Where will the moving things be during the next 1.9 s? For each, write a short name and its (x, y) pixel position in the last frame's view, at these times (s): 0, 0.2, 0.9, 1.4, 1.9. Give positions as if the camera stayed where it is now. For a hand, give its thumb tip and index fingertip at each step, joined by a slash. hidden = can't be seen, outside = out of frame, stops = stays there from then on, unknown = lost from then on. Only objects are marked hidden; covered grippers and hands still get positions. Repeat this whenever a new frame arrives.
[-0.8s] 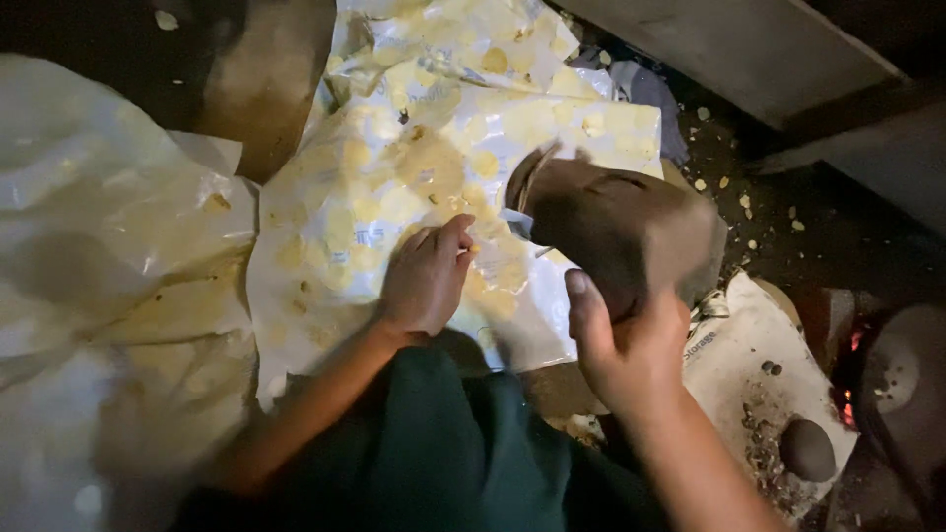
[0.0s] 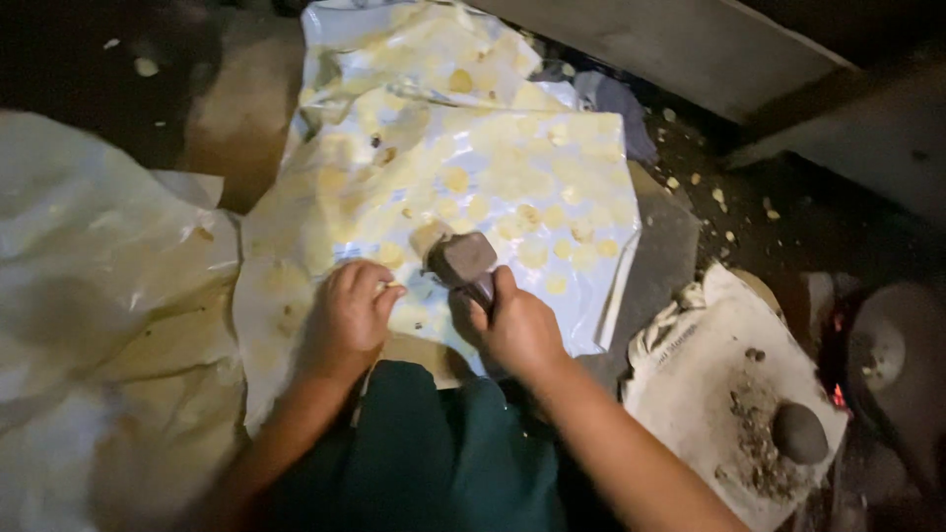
block-headed pounding hammer: (466, 263) (524, 322) (542, 285) (532, 272) (549, 315)
left hand: (401, 288)/(390, 279) (403, 280)/(400, 270) (463, 251)/(470, 239) (422, 227)/(426, 210) (408, 216)/(407, 209)
right hand: (473, 307)/(499, 284) (521, 361)/(550, 343) (537, 328)/(564, 314) (528, 315)/(555, 296) (544, 354)/(572, 343)

